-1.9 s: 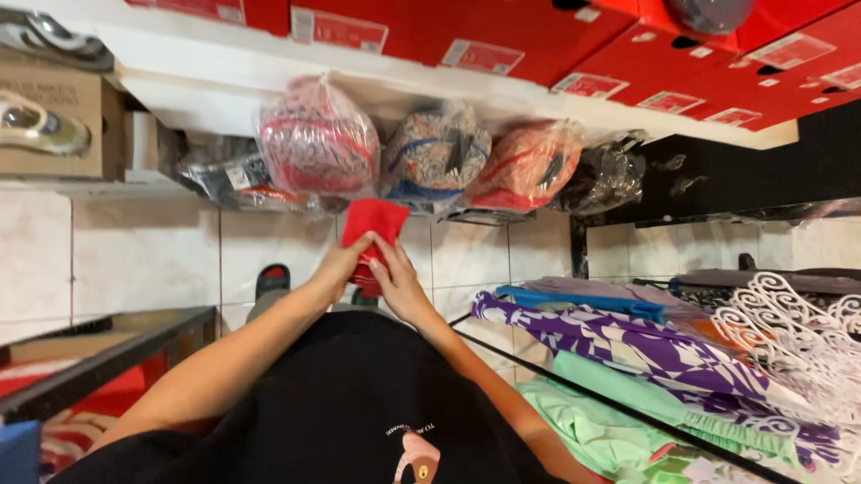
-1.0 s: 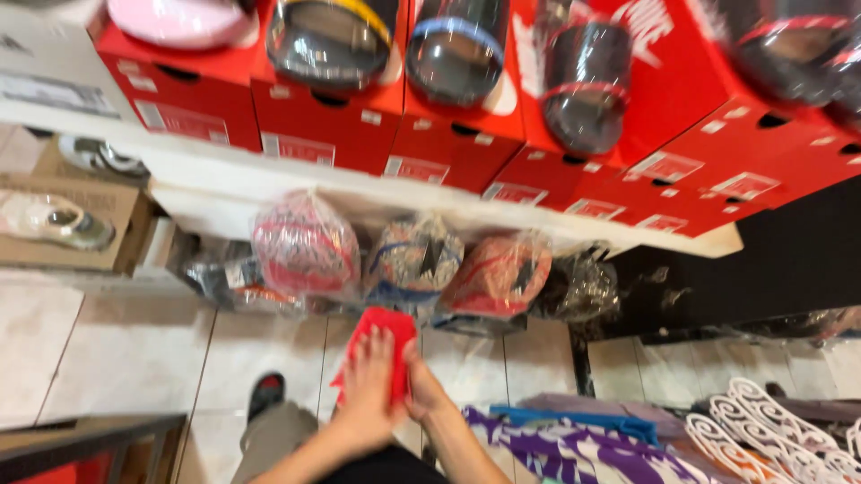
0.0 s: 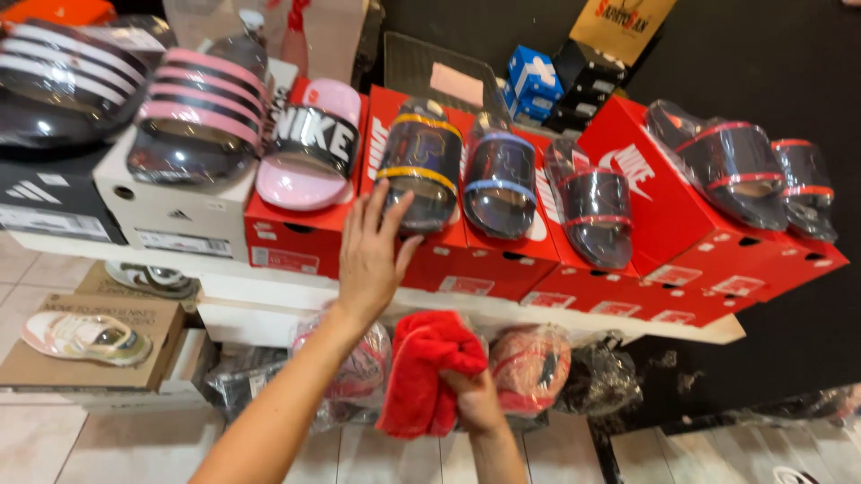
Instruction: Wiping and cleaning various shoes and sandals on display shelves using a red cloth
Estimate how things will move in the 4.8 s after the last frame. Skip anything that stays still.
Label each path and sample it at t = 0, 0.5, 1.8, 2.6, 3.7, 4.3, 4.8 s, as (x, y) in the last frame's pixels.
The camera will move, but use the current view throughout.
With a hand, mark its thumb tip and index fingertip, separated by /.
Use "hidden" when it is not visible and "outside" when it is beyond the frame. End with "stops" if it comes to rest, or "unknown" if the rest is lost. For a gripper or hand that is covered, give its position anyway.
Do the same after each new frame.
red cloth: (426, 370) (403, 407) (425, 448) (443, 465) (563, 243) (533, 337) (490, 417)
left hand: (416, 237)/(408, 193) (414, 237)/(408, 197) (411, 231)/(410, 197) (399, 250)/(392, 213) (448, 200)/(438, 137) (457, 203)/(430, 135) (482, 423)/(479, 397)
right hand: (442, 369)/(439, 338) (412, 398)/(413, 362) (435, 442)/(432, 401) (450, 445)/(448, 408) (539, 225)/(524, 185) (538, 349)/(533, 295) (503, 406)/(511, 368)

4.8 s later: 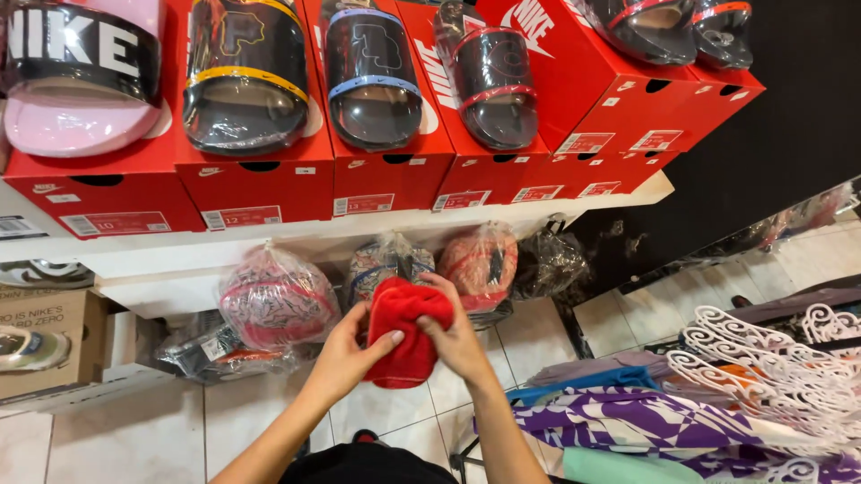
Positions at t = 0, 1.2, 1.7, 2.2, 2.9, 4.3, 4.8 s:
red cloth: (405, 331) (234, 86) outside (5, 229) outside (227, 157) (386, 38)
left hand: (396, 339)/(392, 314) (293, 150)/(127, 90) (177, 159)/(91, 119) outside outside (276, 184)/(195, 102) (413, 164)/(383, 126)
right hand: (414, 318)/(422, 277) (298, 80)/(275, 48) outside outside outside (292, 205)/(228, 134) (415, 108)/(384, 64)

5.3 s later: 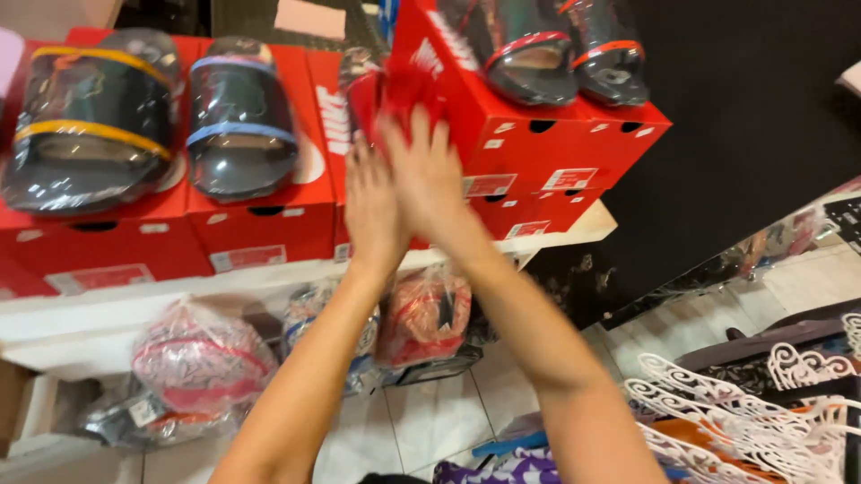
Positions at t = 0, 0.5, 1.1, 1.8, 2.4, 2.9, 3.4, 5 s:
red cloth: (401, 105) outside outside (707, 11) (640, 30) (691, 154) (598, 194) (389, 474)
left hand: (412, 193)/(373, 151) (546, 61)/outside (565, 84)/(512, 32) (552, 54)/outside (576, 39)/(561, 5) (541, 291)/(548, 277) (501, 373)/(501, 346) outside
right hand: (390, 167)/(384, 117) (561, 9)/outside (718, 2)/outside outside (660, 28)/(659, 23) (675, 184)/(698, 156) (565, 215)/(565, 202) (400, 469)/(396, 449)

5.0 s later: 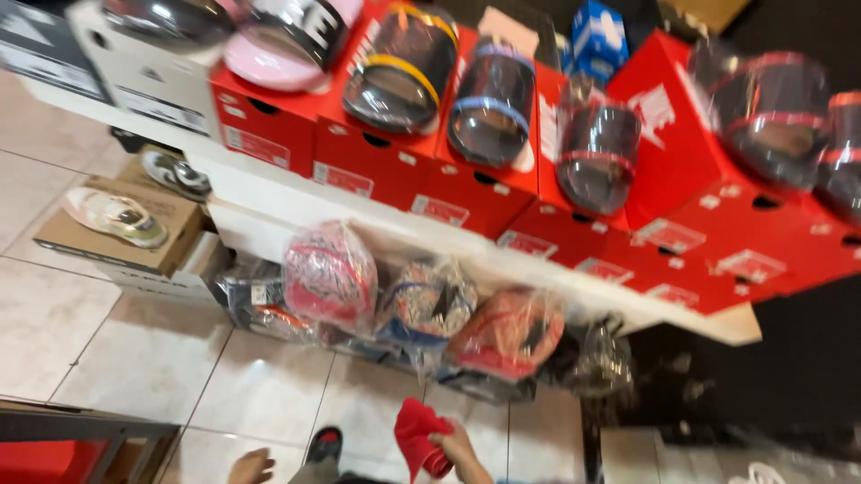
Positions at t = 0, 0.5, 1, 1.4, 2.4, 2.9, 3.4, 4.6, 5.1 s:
red cloth: (421, 437) (393, 428) (365, 419) (313, 367) (234, 311) (191, 281) (190, 311) outside outside

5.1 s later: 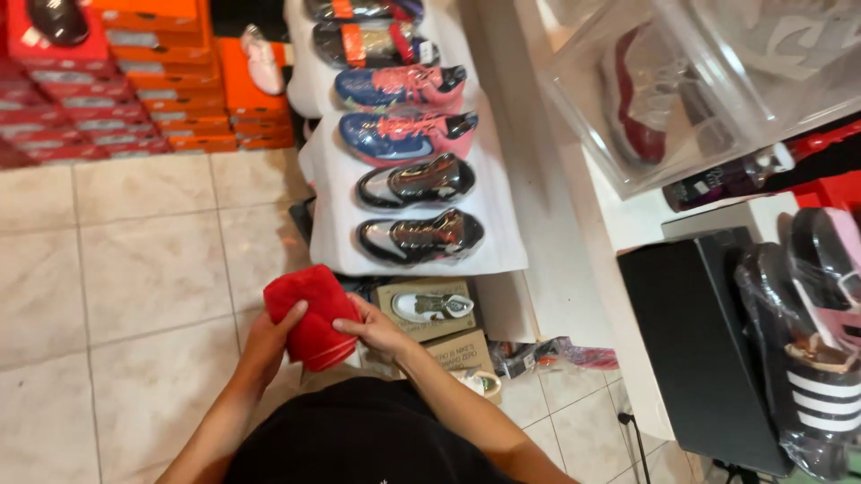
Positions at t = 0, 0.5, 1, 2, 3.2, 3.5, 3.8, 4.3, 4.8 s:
red cloth: (311, 315) (342, 272) (363, 243) (397, 240) (394, 174) (406, 171) (354, 176) (342, 124) (326, 87)

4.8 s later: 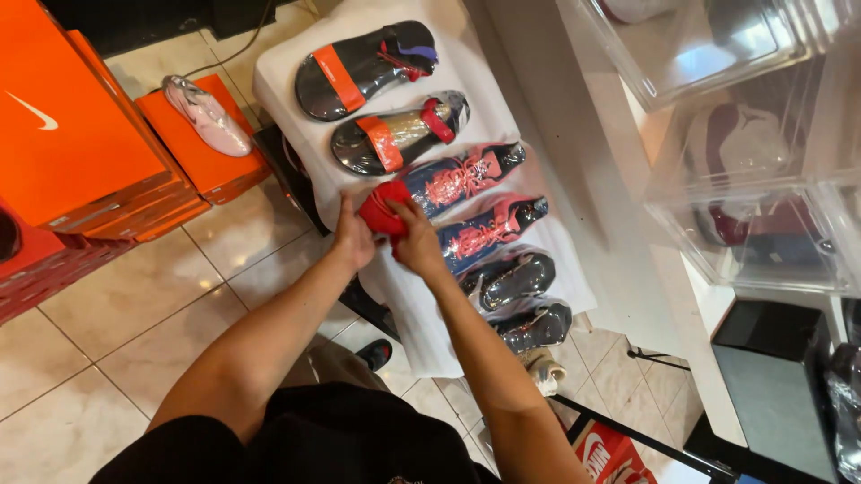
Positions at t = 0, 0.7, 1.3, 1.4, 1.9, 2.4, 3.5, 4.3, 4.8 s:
red cloth: (385, 208) (407, 58) (314, 361) (343, 399) (368, 448) (295, 421) outside (321, 438) (424, 349)
left hand: (338, 176)/(364, 196) (271, 157)/(301, 156) (125, 426)/(123, 433) (149, 404)/(151, 405) (217, 383)/(210, 376) (78, 364)/(77, 364) (170, 353)/(166, 351) (269, 342)/(266, 336) (363, 291)/(357, 265)
right hand: (397, 236)/(385, 203) (409, 97)/(422, 44) (340, 378)/(313, 351) (358, 420)/(339, 384) (370, 451)/(372, 431) (292, 419)/(307, 401) outside/(289, 471) (320, 444)/(338, 438) (415, 354)/(439, 351)

